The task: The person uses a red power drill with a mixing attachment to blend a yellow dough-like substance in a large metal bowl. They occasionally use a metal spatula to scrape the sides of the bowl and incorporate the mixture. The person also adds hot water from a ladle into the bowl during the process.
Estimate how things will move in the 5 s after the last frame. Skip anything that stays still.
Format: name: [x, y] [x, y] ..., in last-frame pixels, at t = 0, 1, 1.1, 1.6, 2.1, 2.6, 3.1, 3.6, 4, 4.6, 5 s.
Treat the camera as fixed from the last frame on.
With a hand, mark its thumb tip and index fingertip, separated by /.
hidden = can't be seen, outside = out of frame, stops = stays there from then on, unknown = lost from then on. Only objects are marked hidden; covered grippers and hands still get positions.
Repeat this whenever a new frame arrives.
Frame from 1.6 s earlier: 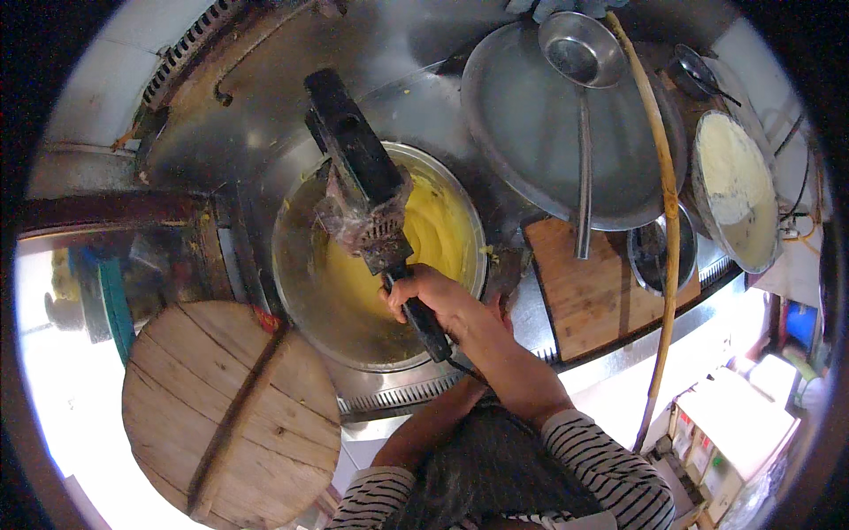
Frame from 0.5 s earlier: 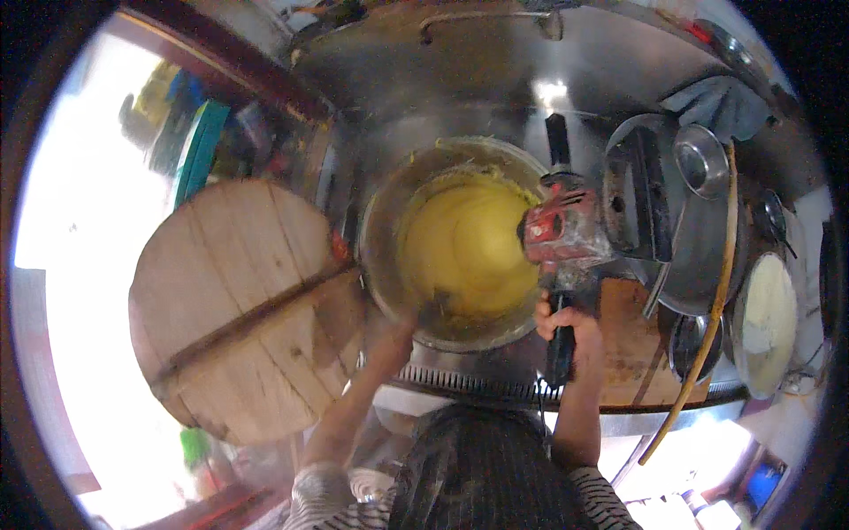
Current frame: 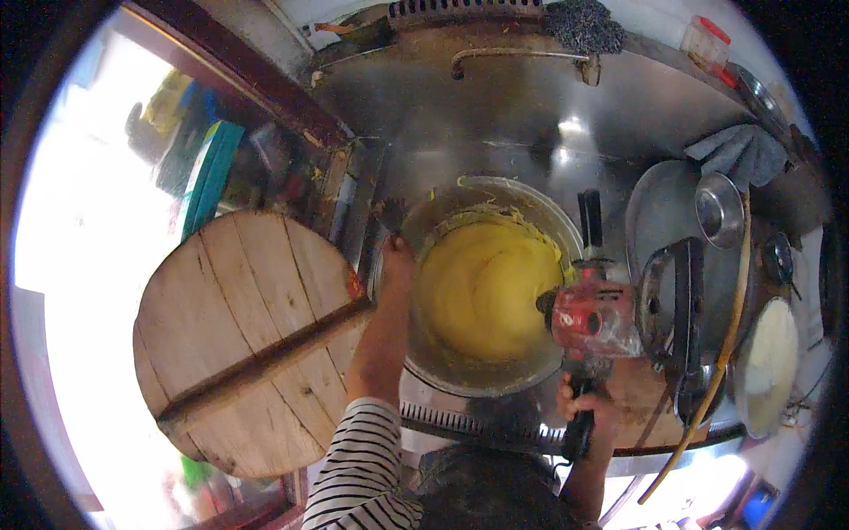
red power drill mixer: [597, 318] [580, 305] [571, 293] [588, 277] [599, 296] [604, 315] [592, 330] [587, 337] [589, 330] [583, 324] [592, 313]
metal spatula: [390, 217] [382, 209] [378, 209] [435, 241] [357, 262] [361, 263] [443, 273] [419, 217] [515, 210] [524, 242] [375, 328]
left hand: [399, 236]/[398, 229] [382, 237]/[381, 237] [387, 234]/[386, 236] [419, 266]/[416, 261] [376, 286]/[368, 281] [378, 293]/[380, 288] [429, 310]/[426, 304] [405, 245]/[399, 236] [500, 208]/[495, 213] [501, 241]/[508, 232] [402, 364]/[414, 345]
right hand: [576, 407]/[569, 380] [557, 384]/[547, 359] [556, 375]/[546, 350] [563, 362]/[557, 337] [581, 378]/[571, 351] [587, 393]/[575, 371] [579, 411]/[567, 388] [566, 416]/[554, 398] [565, 399]/[554, 380] [556, 394]/[550, 371] [563, 402]/[563, 371]

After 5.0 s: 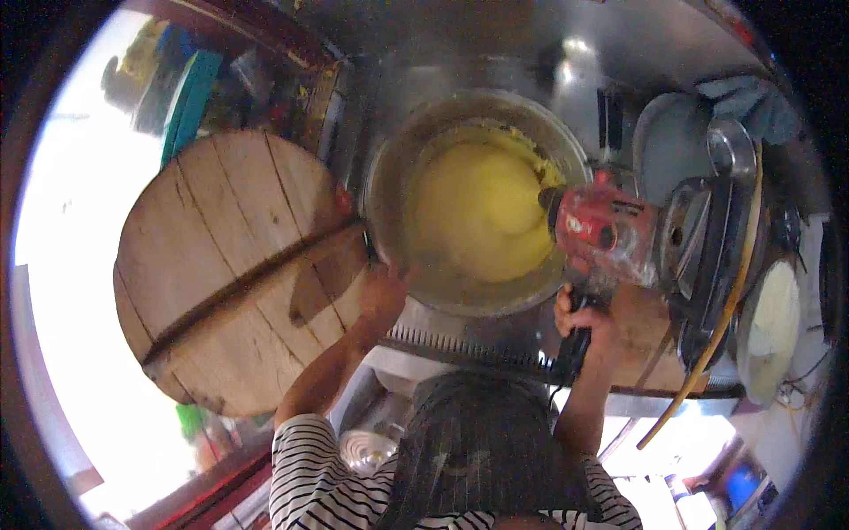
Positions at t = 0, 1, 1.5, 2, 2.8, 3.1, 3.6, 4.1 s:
red power drill mixer: [605, 232] [559, 225] [552, 186] [584, 183] [582, 245] [560, 236] [532, 186] [575, 178]
metal spatula: [373, 246] [439, 270] [477, 283] [437, 178] [448, 302] [435, 321] [453, 341] [399, 310]
left hand: [402, 284]/[414, 263] [400, 287]/[400, 279] [447, 311]/[456, 291] [417, 213]/[413, 195] [416, 335]/[424, 319] [401, 353]/[413, 336] [420, 377]/[432, 355] [381, 333]/[389, 334]
right hand: [574, 325]/[573, 292] [548, 321]/[533, 295] [545, 281]/[534, 259] [571, 280]/[562, 252] [570, 352]/[559, 321] [553, 336]/[540, 310] [541, 282]/[528, 260] [571, 277]/[560, 251]

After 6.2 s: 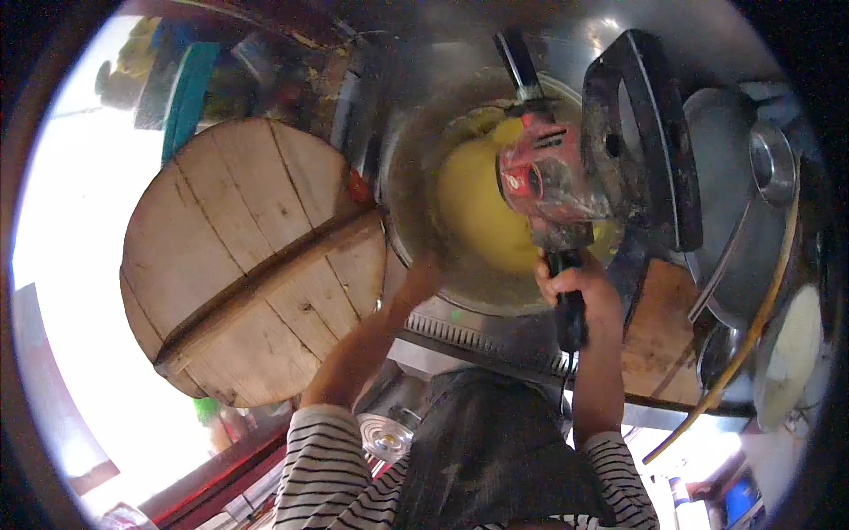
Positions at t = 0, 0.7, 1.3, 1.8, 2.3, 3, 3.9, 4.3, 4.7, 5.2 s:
red power drill mixer: [550, 175] [610, 173] [614, 224] [598, 261] [544, 240] [462, 261] [495, 347] [479, 370] [491, 358] [469, 324]
metal spatula: [444, 246] [469, 315] [478, 289] [418, 139] [409, 305] hidden hidden hidden hidden hidden
left hand: [440, 271]/[442, 254] [429, 350]/[445, 335] [440, 309]/[450, 304] [414, 177]/[410, 170] [394, 344]/[391, 332] [362, 173]/[375, 175] [401, 289]/[387, 294] [374, 331]/[368, 326] [375, 293]/[376, 315] [360, 281]/[363, 301]
right hand: [559, 284]/[545, 260] [599, 286]/[588, 256] [599, 337]/[591, 304] [580, 367]/[575, 324] [545, 347]/[536, 320] [502, 331]/[506, 288] [535, 380]/[548, 346] [526, 408]/[545, 370] [574, 379]/[601, 344] [720, 247]/[717, 248]

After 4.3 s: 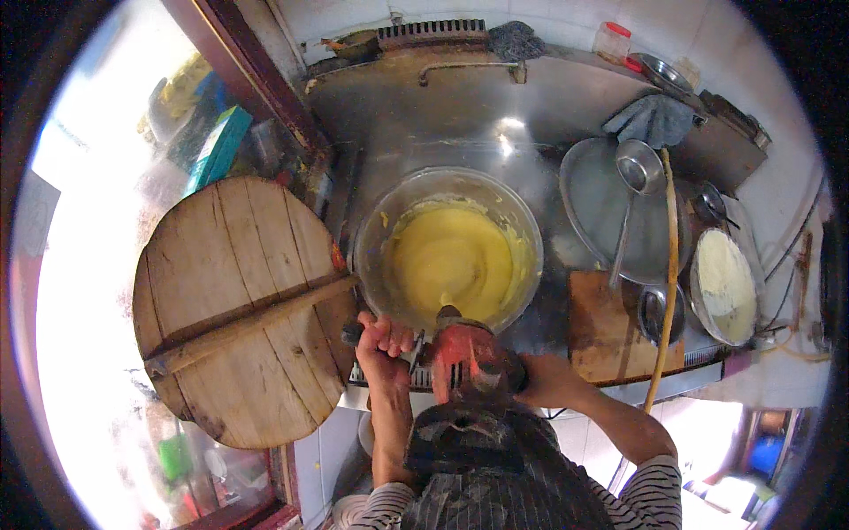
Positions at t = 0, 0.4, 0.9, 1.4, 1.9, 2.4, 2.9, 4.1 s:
red power drill mixer: [464, 358] [470, 345] [444, 341] [469, 347] [481, 358] [482, 363] [484, 366] [478, 369]
long-handled metal ladle: [638, 168] [638, 168] [645, 168] [634, 189] [620, 192] [531, 204] [503, 189] [620, 203]
left hand: [380, 324]/[372, 326] [373, 307]/[373, 329] [354, 311]/[356, 330] [391, 305]/[381, 306] [403, 308]/[397, 311] [419, 313]/[409, 319] [425, 315]/[415, 321] [427, 317]/[415, 316]
right hand: [512, 396]/[515, 363] [540, 347]/[548, 321] [613, 239]/[612, 241] [634, 291]/[630, 300] [625, 300]/[630, 308] [585, 341]/[592, 340] [568, 338]/[578, 324] [619, 289]/[622, 298]

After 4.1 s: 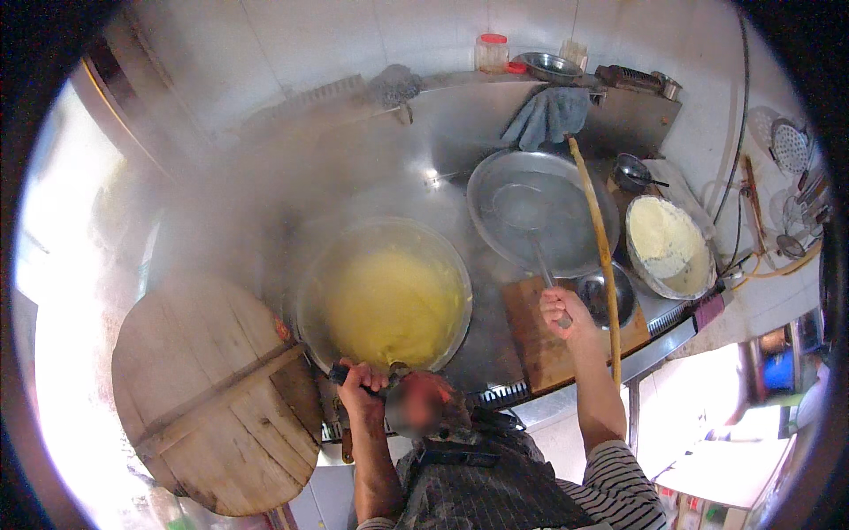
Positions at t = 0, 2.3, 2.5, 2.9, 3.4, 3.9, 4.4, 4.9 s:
red power drill mixer: [424, 404] [427, 397] [433, 391] [412, 383] [401, 375] [402, 372] [409, 379] [413, 391]
long-handled metal ladle: [519, 209] [504, 193] stops
left hand: [364, 368]/[353, 369] [363, 359]/[356, 364] [365, 353]/[359, 359] [339, 352]/[330, 359] [333, 347]/[326, 355] [332, 339]/[324, 346] [349, 334]/[341, 338] [349, 355]/[340, 359]
right hand: [548, 290]/[554, 297] [581, 300]/[587, 284] [481, 412]/[464, 396] [452, 413]/[446, 401] [436, 403]/[431, 388] [432, 398]/[429, 385] [434, 407]/[433, 395] [440, 420]/[435, 403]

